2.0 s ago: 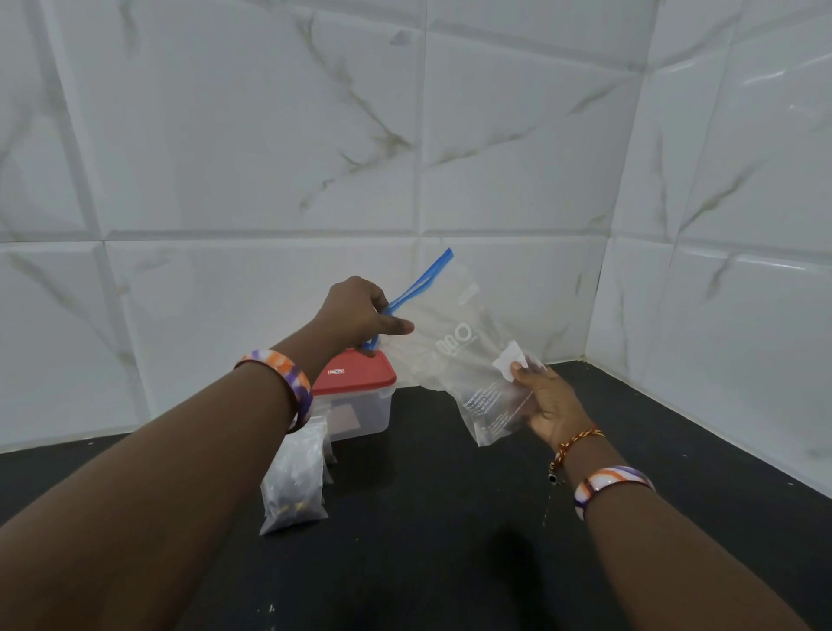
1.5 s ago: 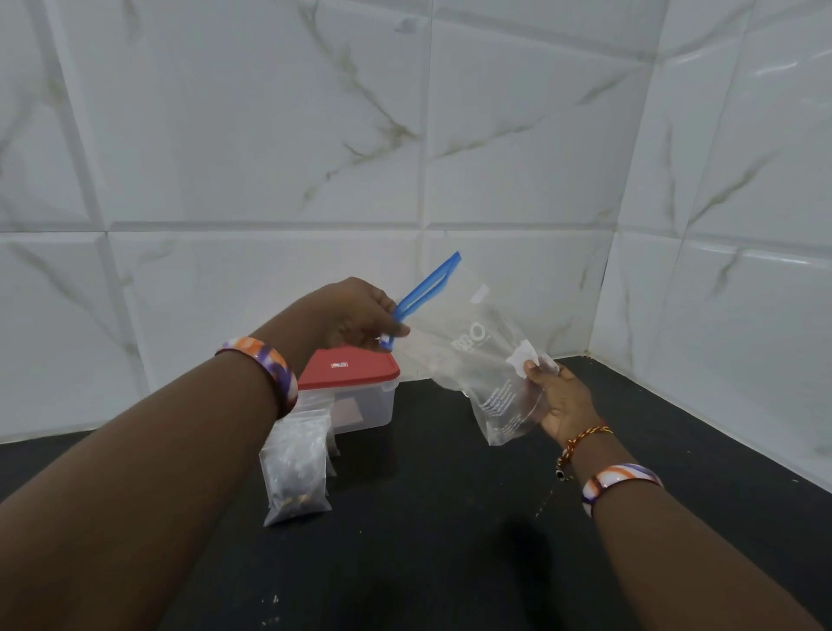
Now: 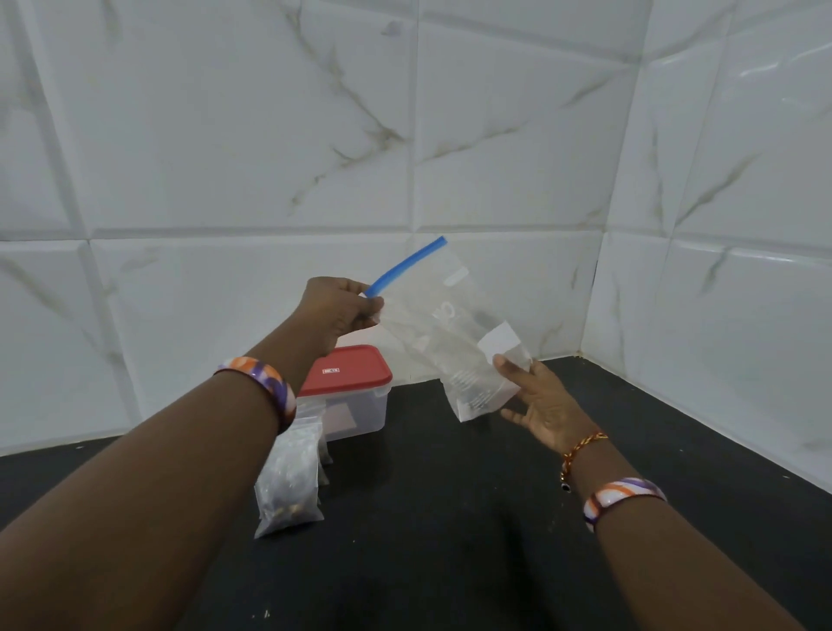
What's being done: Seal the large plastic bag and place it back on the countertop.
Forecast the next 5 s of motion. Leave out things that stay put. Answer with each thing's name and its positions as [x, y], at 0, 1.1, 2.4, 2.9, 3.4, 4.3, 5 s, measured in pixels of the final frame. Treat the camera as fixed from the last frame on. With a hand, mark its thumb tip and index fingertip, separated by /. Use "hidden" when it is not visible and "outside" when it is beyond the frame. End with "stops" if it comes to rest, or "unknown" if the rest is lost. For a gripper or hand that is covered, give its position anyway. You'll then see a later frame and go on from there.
large clear bag with blue zipper: [451, 330] [426, 400] [437, 347] [453, 381] [463, 354] [452, 353] [430, 339]
left hand: [382, 302]/[376, 295] [412, 320]/[410, 307] [406, 369]/[399, 378] [412, 370]/[402, 379] [412, 381]/[411, 393] [426, 406]/[399, 378] [424, 406]/[400, 377]
right hand: [488, 356]/[510, 349] [427, 308]/[427, 312] [459, 397]/[498, 381] [490, 299]/[483, 306] [490, 329]/[546, 299] [467, 403]/[490, 374] [454, 399]/[455, 379]

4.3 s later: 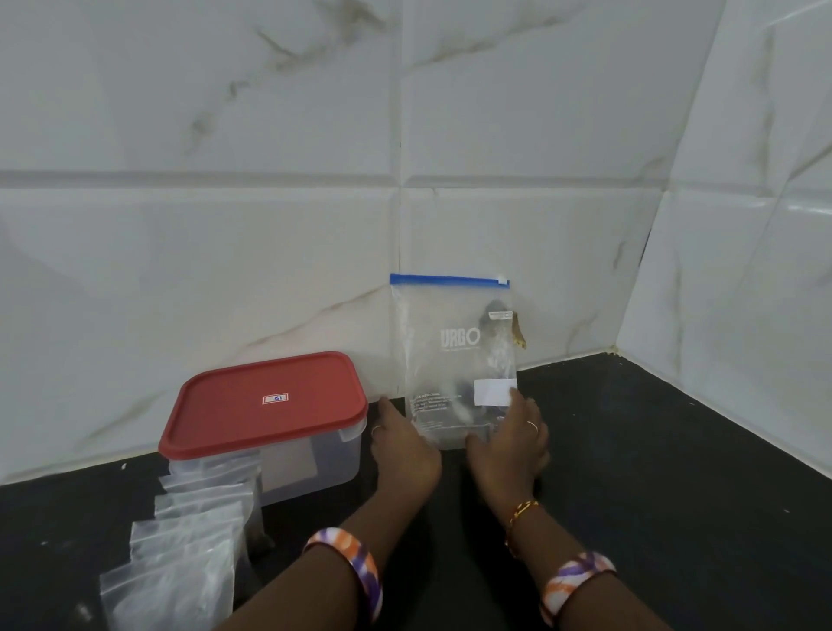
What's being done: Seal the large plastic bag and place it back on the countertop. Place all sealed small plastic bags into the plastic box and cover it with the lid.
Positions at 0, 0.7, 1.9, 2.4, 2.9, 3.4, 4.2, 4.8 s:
large clear bag with blue zipper: [455, 358] [423, 337] [420, 338] [400, 342] stops
red plastic lid: [266, 402] [266, 402] [266, 402] [216, 415] [252, 407] [234, 413] [375, 299] outside
left hand: [419, 442]/[381, 397] [416, 441]/[382, 396] [448, 431]/[435, 387] [174, 421]/[137, 402] [195, 467]/[203, 412] [206, 469]/[180, 395] [195, 438]/[206, 380] [385, 607]/[382, 612]
right hand: [477, 433]/[509, 390] [458, 423]/[459, 394] [445, 407]/[442, 367] [246, 406]/[266, 366] [190, 452]/[208, 412] [169, 406]/[195, 418] [473, 214]/[438, 231] [535, 506]/[525, 516]

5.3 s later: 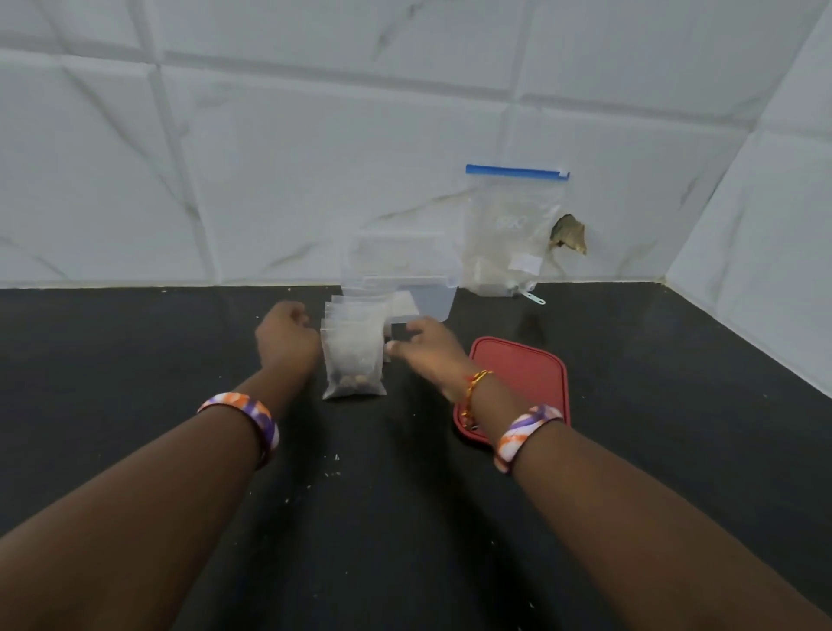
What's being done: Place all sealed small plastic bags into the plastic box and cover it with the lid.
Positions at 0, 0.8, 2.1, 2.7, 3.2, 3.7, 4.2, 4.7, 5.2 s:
red plastic lid: [520, 384] [520, 384] [520, 384] [520, 384] [520, 384] [520, 384] [520, 384] [515, 400] [523, 231]
small clear zip bag: [354, 360] [436, 245] hidden hidden hidden hidden hidden hidden hidden
small clear zip bag: [368, 297] [368, 297] [359, 327] [384, 320] [431, 238] hidden hidden hidden hidden
small clear zip bag: [383, 275] [383, 275] [337, 299] [360, 295] [376, 226] hidden hidden hidden hidden
left hand: [312, 336]/[312, 320] [366, 231]/[373, 214] [345, 333]/[347, 320] [356, 316]/[366, 320] [378, 235]/[367, 236] [387, 277]/[381, 278] [401, 233]/[401, 236] [482, 360]/[463, 371] [503, 238]/[518, 224]
right hand: [385, 348]/[397, 334] [449, 234]/[457, 221] [376, 342]/[392, 316] [402, 338]/[400, 337] [447, 232]/[449, 223] [433, 260]/[429, 259] [442, 241]/[436, 243] [547, 372]/[559, 382] [609, 172]/[549, 222]

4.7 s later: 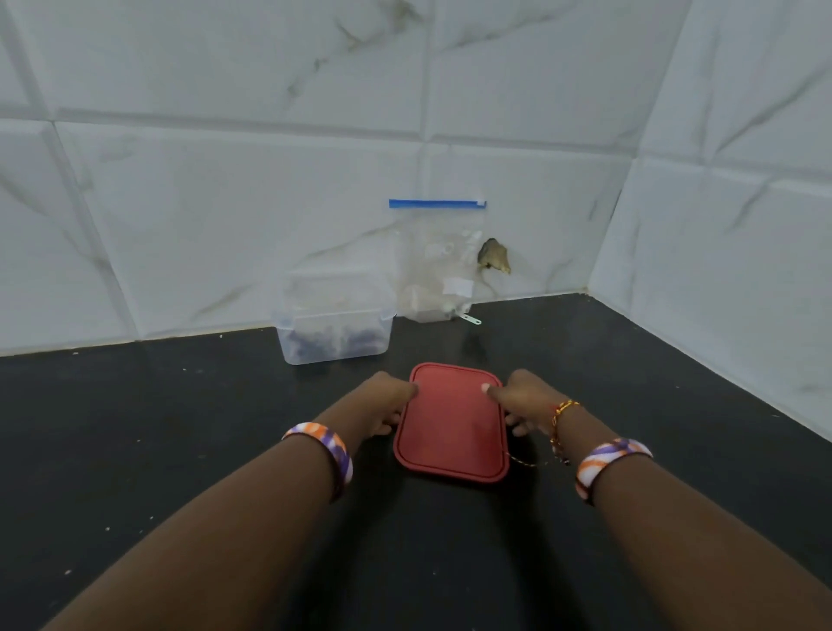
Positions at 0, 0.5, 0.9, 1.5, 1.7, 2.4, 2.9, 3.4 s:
red plastic lid: [452, 422] [426, 263] [357, 239] [338, 292] stops
left hand: [418, 386]/[403, 399] [414, 269]/[425, 256] [349, 250]/[311, 240] [281, 293]/[283, 295] [279, 288]/[282, 291] [275, 288]/[274, 301] [289, 269]/[282, 288] [266, 250]/[268, 285]
right hand: [481, 390]/[495, 398] [504, 202]/[460, 250] [400, 235]/[409, 235] [390, 274]/[399, 283] [387, 274]/[395, 286] [382, 275]/[391, 288] [381, 264]/[380, 284] [391, 258]/[390, 292]

